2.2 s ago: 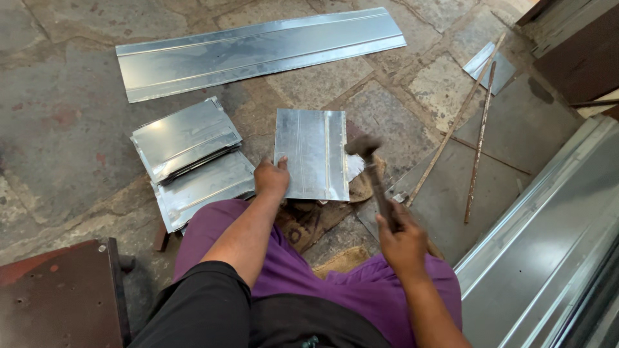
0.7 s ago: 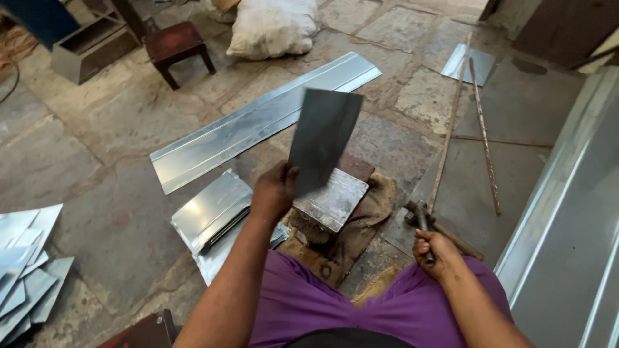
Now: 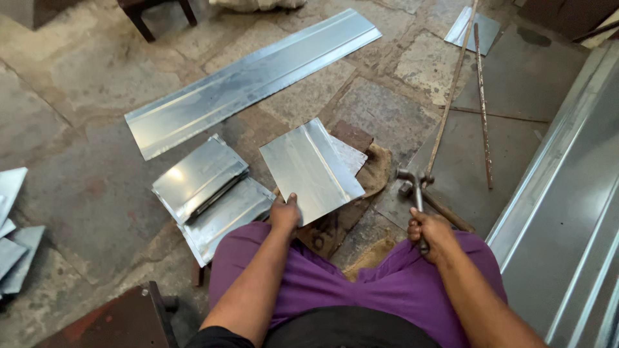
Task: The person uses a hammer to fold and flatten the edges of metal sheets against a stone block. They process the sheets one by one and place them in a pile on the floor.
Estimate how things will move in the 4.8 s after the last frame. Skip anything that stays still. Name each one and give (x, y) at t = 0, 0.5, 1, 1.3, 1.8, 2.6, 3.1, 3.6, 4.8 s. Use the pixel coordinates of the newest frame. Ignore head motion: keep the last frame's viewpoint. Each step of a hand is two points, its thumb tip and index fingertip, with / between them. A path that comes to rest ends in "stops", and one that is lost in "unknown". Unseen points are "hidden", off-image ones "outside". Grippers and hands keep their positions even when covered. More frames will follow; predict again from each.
ball-peen hammer: (418, 201) (502, 86) (348, 153) (403, 85) (370, 109) (417, 79) (376, 99) (351, 153) (343, 167)
small ridged metal sheet: (310, 170) (314, 184) (315, 191) (317, 189) (317, 186) (317, 179) (317, 179) (316, 179) (314, 172)
left hand: (292, 192)/(291, 196) (299, 203)/(282, 199) (299, 206)/(283, 199) (298, 203)/(283, 196) (297, 199)/(284, 198) (297, 195)/(285, 196) (295, 195)/(286, 196) stops
right hand: (413, 211)/(414, 216) (456, 149)/(470, 135) (353, 171)/(357, 152) (382, 133)/(393, 117) (372, 148)/(379, 138) (394, 122)/(405, 104) (376, 140)/(385, 124) (356, 176)/(360, 160) (346, 184)/(354, 170)

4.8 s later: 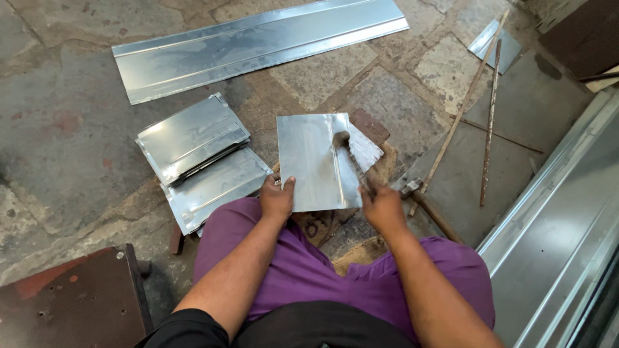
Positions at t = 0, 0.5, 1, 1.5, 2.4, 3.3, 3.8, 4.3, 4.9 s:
ball-peen hammer: (355, 164) (451, 130) (466, 97) (380, 136) (468, 137) (356, 181) (358, 205) (367, 200) (348, 185)
small ridged metal sheet: (317, 162) (314, 162) (313, 158) (310, 160) (309, 155) (305, 157) (302, 155) (249, 172) (46, 167)
left hand: (292, 178)/(283, 177) (294, 181)/(284, 179) (291, 178)/(284, 176) (288, 179)/(279, 175) (290, 176)/(281, 175) (287, 174)/(277, 172) (279, 177)/(272, 176) (212, 202)/(218, 200) outside/(3, 223)
right hand: (356, 184)/(366, 170) (410, 165)/(418, 155) (432, 152)/(445, 133) (384, 172)/(396, 155) (440, 185)/(433, 169) (367, 203)/(371, 192) (370, 230)/(370, 218) (366, 221)/(374, 192) (361, 206)/(382, 180)

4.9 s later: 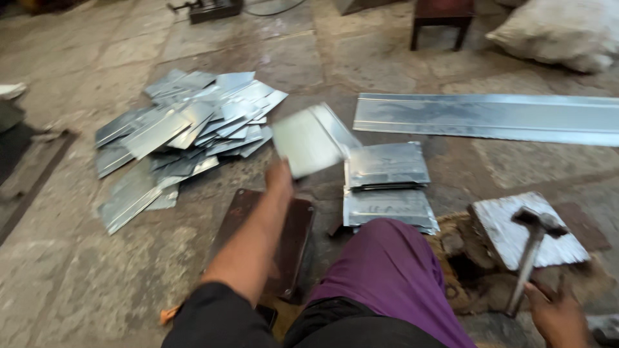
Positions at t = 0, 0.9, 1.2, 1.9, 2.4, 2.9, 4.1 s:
small ridged metal sheet: (313, 140) (223, 81) hidden hidden hidden hidden hidden
small ridged metal sheet: (386, 163) (386, 163) (386, 163) (386, 163) (386, 161) (443, 182) (502, 264)
left hand: (285, 155)/(288, 156) (343, 199)/(344, 203) (351, 200)/(348, 205) (365, 185)/(362, 184) (384, 186)/(383, 184) (437, 185)/(435, 181) (463, 239)/(459, 239)
right hand: (524, 280)/(567, 270) outside outside (606, 321)/(618, 318) outside outside (582, 269)/(539, 255)

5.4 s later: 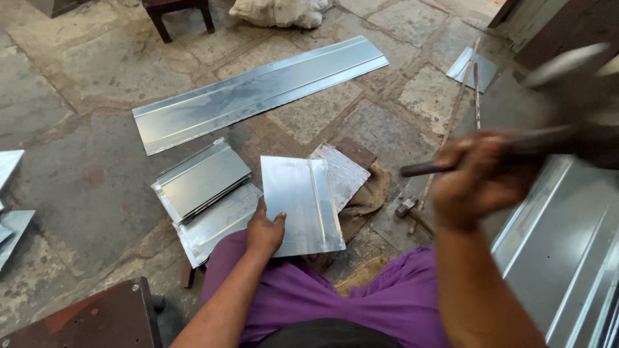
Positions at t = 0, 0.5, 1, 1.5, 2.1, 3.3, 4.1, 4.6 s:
ball-peen hammer: (532, 140) (420, 102) (356, 172) (393, 169) (452, 163) (513, 126) (471, 190) (501, 114)
small ridged metal sheet: (301, 205) (300, 202) (301, 203) (302, 200) (303, 199) (301, 191) (301, 189) (298, 183)
left hand: (283, 213)/(268, 194) (279, 210)/(261, 189) (281, 211)/(263, 187) (283, 208)/(264, 187) (282, 205)/(268, 184) (279, 195)/(266, 180) (277, 194)/(265, 178) (274, 190)/(264, 177)
right hand: (474, 153)/(472, 150) (408, 126)/(413, 129) (355, 177)/(362, 167) (379, 171)/(386, 160) (420, 167)/(413, 169) (471, 150)/(471, 135) (437, 192)/(438, 177) (465, 153)/(462, 137)

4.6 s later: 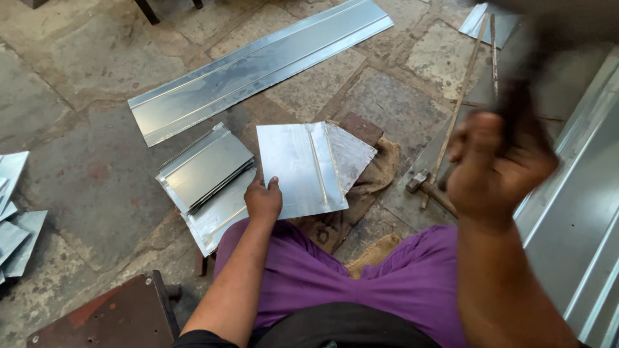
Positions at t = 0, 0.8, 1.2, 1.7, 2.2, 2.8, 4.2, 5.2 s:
ball-peen hammer: (522, 82) (540, 167) (401, 135) (364, 190) (429, 200) (470, 124) (353, 174) (398, 165)
small ridged metal sheet: (300, 169) (300, 168) (297, 168) (299, 165) (301, 165) (304, 185) (303, 192) (304, 183)
left hand: (275, 178)/(264, 165) (272, 178)/(259, 162) (268, 176)/(256, 160) (268, 172)/(260, 161) (274, 170)/(261, 162) (280, 192)/(270, 186) (277, 198)/(268, 204) (279, 188)/(275, 191)
right hand: (479, 136)/(475, 115) (487, 190)/(491, 163) (397, 161)/(400, 157) (366, 210)/(372, 196) (403, 201)/(401, 202) (445, 165)/(447, 155) (357, 185)/(362, 168) (386, 183)/(390, 167)

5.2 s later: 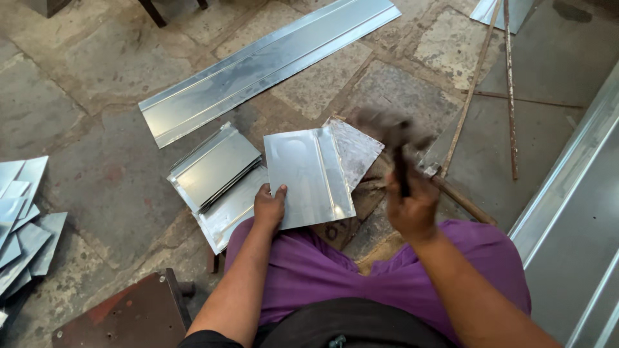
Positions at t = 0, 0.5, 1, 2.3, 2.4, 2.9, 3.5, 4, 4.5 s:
ball-peen hammer: (399, 159) (370, 175) (480, 122) (417, 192) (418, 194) (414, 194) (552, 132) (390, 98) (375, 127)
small ridged metal sheet: (309, 178) (304, 176) (323, 188) (348, 122) (333, 160) (313, 165) (318, 179) stops
left hand: (284, 185)/(279, 187) (278, 184)/(277, 186) (293, 193)/(291, 191) (299, 149)/(296, 148) (296, 147)/(299, 143) (294, 182)/(287, 190) (299, 192)/(276, 185) stops
right hand: (388, 178)/(392, 162) (375, 192)/(377, 184) (453, 156)/(456, 141) (408, 192)/(414, 199) (407, 192)/(414, 199) (405, 194)/(408, 199) (496, 131)/(541, 114) (395, 141)/(401, 121) (380, 154)/(385, 137)

